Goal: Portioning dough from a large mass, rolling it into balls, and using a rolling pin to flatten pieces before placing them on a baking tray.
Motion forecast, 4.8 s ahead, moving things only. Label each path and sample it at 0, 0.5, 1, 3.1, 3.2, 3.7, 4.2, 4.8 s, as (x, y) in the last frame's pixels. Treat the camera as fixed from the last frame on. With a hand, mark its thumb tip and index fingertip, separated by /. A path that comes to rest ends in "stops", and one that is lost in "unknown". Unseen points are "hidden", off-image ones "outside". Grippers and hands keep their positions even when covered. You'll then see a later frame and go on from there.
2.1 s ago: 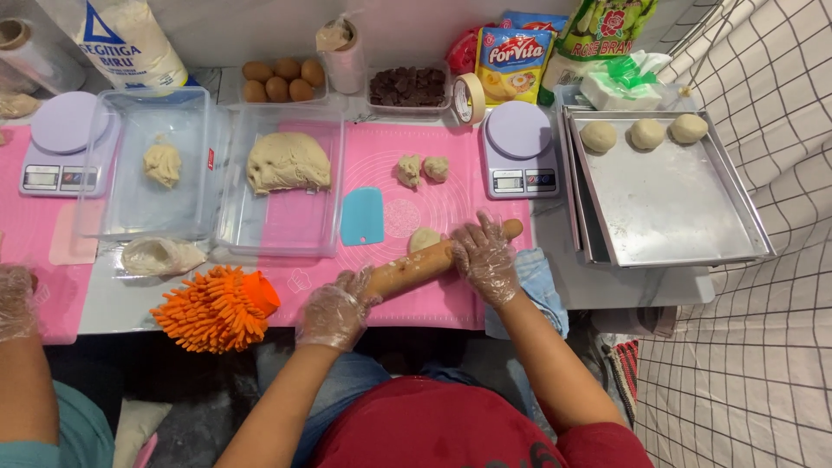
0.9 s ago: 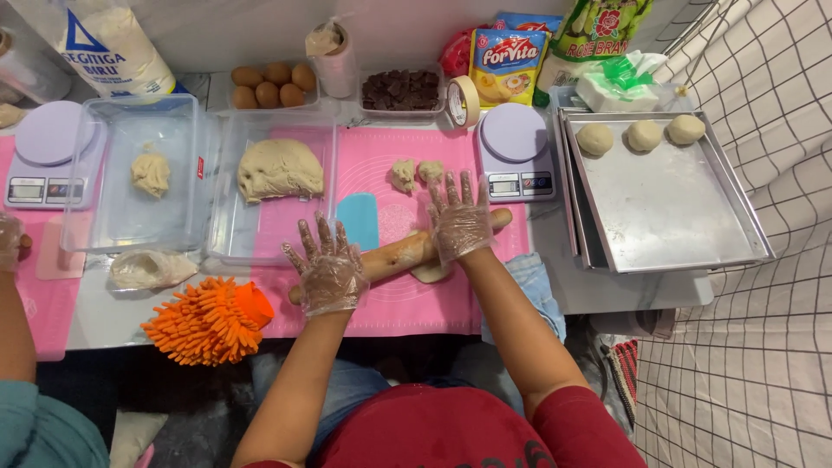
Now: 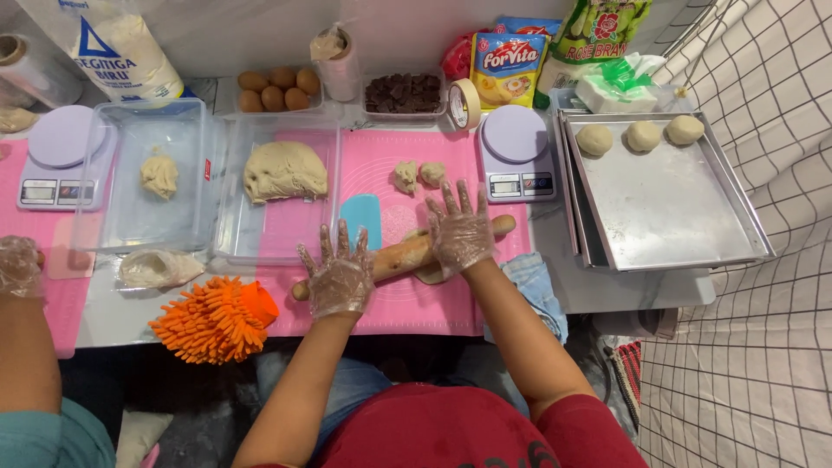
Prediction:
wooden rolling pin: (403, 257) (411, 274) (401, 246) (387, 240) (385, 238) (387, 242) (408, 266) (404, 258)
left hand: (366, 252)/(361, 225) (392, 293)/(384, 260) (374, 237)/(355, 213) (377, 255)/(353, 222) (373, 252)/(349, 221) (391, 267)/(368, 233) (393, 305)/(376, 266) (387, 304)/(370, 270)
right hand: (430, 219)/(429, 196) (443, 255)/(442, 222) (422, 202)/(422, 176) (449, 183)/(409, 167) (391, 193)/(392, 172) (394, 198)/(396, 174) (439, 260)/(439, 228) (408, 262)/(405, 247)

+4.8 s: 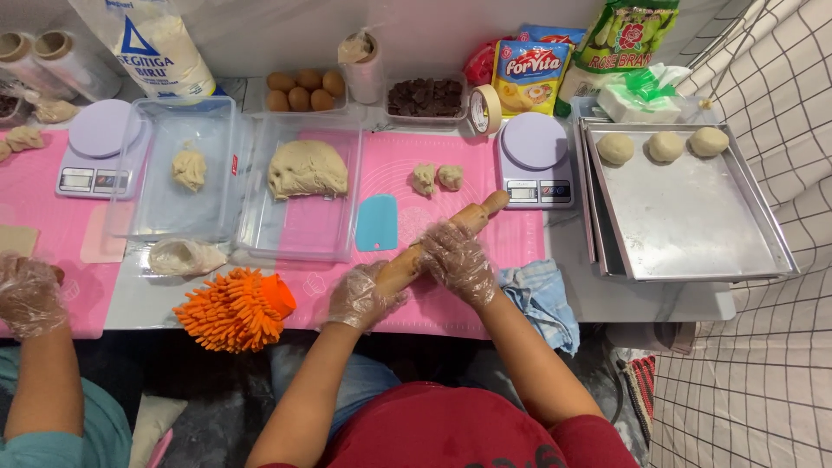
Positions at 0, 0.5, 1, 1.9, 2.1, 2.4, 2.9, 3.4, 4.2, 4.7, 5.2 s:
wooden rolling pin: (420, 256) (416, 252) (415, 250) (413, 251) (412, 242) (412, 240) (390, 219) (370, 224) stops
left hand: (401, 300)/(385, 267) (399, 294)/(383, 265) (418, 283)/(398, 251) (394, 288)/(383, 264) (394, 289)/(382, 260) (388, 285)/(379, 258) (377, 296)/(374, 262) (396, 276)/(367, 241) (386, 268)/(402, 246) (425, 249)/(435, 229) (429, 249)/(428, 239)
right hand: (424, 260)/(422, 245) (409, 233)/(418, 228) (428, 195)/(447, 181) (493, 176)/(424, 185) (439, 225)/(445, 217) (442, 278)/(437, 265) (442, 278)/(438, 263) (443, 272)/(440, 262) (439, 266)/(455, 246) (438, 260)/(448, 245) (434, 266)/(434, 240)

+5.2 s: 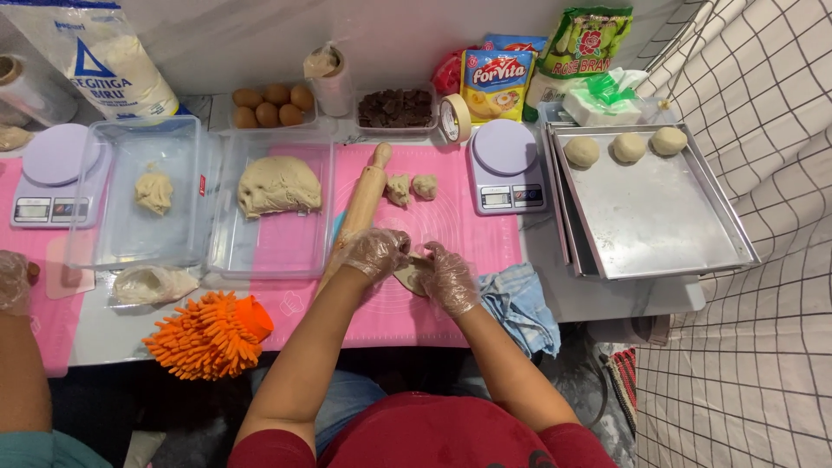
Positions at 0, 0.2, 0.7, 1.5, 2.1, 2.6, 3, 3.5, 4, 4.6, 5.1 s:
piece of bun dough: (415, 273) (411, 274) (407, 289) (424, 251) stops
larger chocolate chunk: hidden hidden hidden hidden hidden hidden hidden (424, 102) (427, 243) (421, 246) (417, 249)
left hand: (408, 261)/(406, 251) (402, 272)/(405, 253) (401, 295)/(396, 290) (388, 272)/(380, 236) (350, 271)/(373, 246) (352, 274)/(372, 245) (351, 274)/(373, 245) (352, 275)/(374, 247) (354, 263)/(376, 245) (353, 263)/(378, 246) (344, 256)/(375, 232)
right hand: (413, 278)/(412, 252) (426, 278)/(421, 262) (424, 295)/(417, 284) (455, 204)/(455, 194) (417, 111)/(414, 97) (398, 110)/(403, 98) (387, 112)/(390, 99) (430, 94)/(430, 93) (430, 250)/(427, 240) (423, 249)/(422, 251) (416, 249)/(414, 248)

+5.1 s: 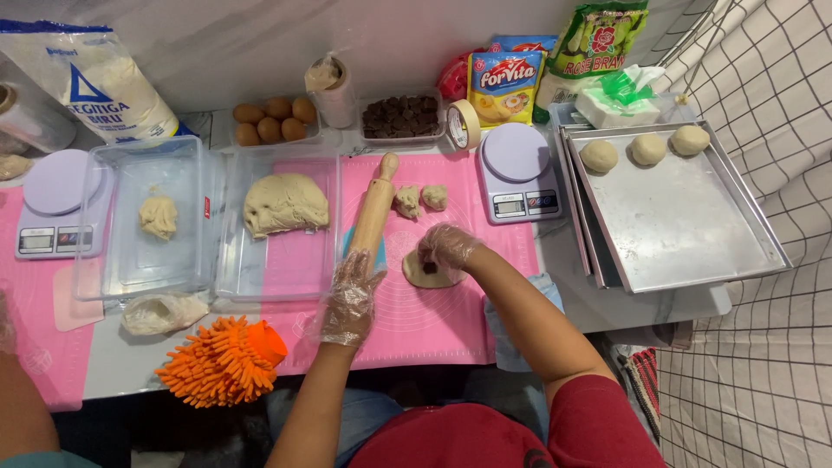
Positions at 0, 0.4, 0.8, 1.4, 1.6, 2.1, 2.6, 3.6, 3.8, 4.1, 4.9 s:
small chocolate chunk: hidden hidden hidden hidden hidden (405, 151) (446, 266) (442, 266) (442, 266) (442, 266) hidden
left hand: (355, 278)/(385, 252) (358, 278)/(385, 253) (367, 284)/(392, 268) (362, 289)/(385, 268) (363, 292)/(386, 269) (367, 292)/(390, 273) (372, 286)/(383, 269) (424, 286)/(405, 262) (421, 278)/(406, 269) (431, 265)/(422, 259) (436, 273)/(431, 267)
right hand: (428, 264)/(425, 263) (450, 249)/(450, 247) (437, 151)/(434, 147) (404, 127)/(411, 123) (393, 128)/(401, 120) (405, 150)/(410, 145) (445, 272)/(444, 269) (448, 264)/(450, 258) (445, 266)/(451, 262) (449, 280)/(448, 265) (440, 254)/(445, 247)

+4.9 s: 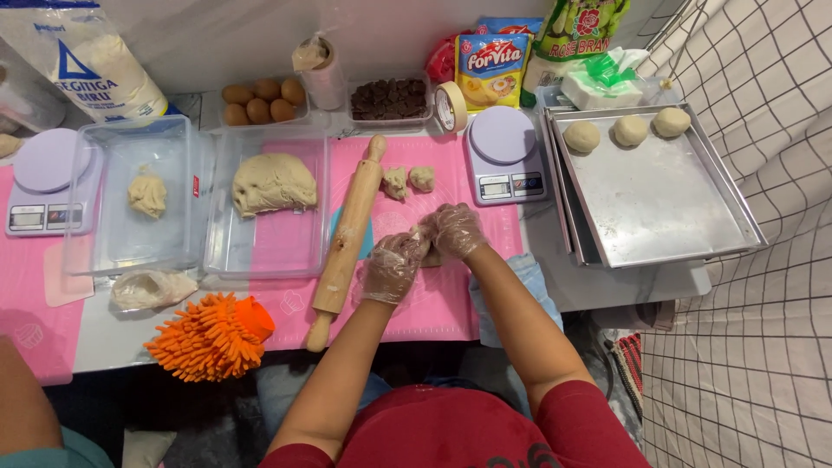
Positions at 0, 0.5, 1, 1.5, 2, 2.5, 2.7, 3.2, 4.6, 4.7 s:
right hand: (425, 234)/(431, 227) (420, 241)/(414, 235) (455, 224)/(456, 219) (441, 242)/(438, 238) (429, 245)/(427, 224) (426, 254)/(431, 242) (451, 270)/(451, 259) (422, 247)/(425, 244) (422, 240)/(423, 241) (421, 249)/(421, 248)

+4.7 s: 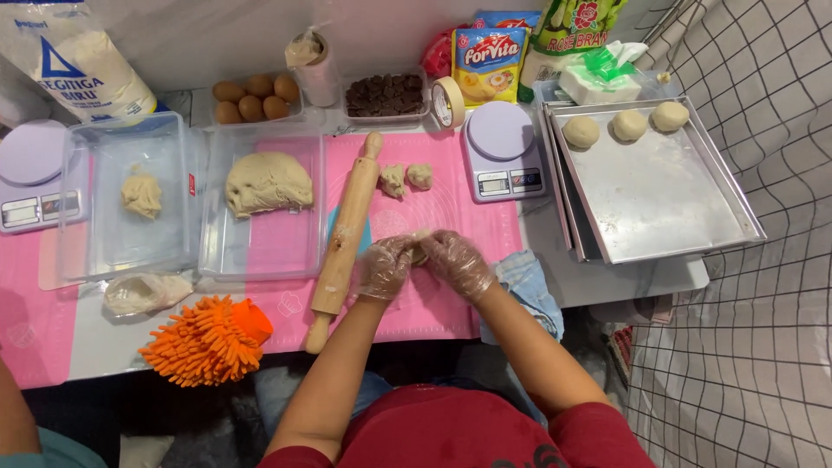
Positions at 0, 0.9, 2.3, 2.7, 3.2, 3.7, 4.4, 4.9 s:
piece of bun dough: (419, 248) (421, 242) (436, 242) (471, 242) (424, 276) (417, 286) (417, 296) (409, 270)
left hand: (405, 259)/(413, 252) (405, 259)/(404, 250) (396, 232)/(398, 222) (379, 246)/(383, 228) (412, 247)/(410, 223) (402, 250)/(407, 224) (383, 248)/(381, 222) (393, 243)/(402, 228)
right hand: (420, 248)/(421, 247) (427, 247)/(425, 241) (414, 247)/(417, 231) (478, 215)/(469, 213) (468, 263)/(425, 267) (446, 248)/(429, 242) (414, 286)/(425, 254) (475, 286)/(450, 232)

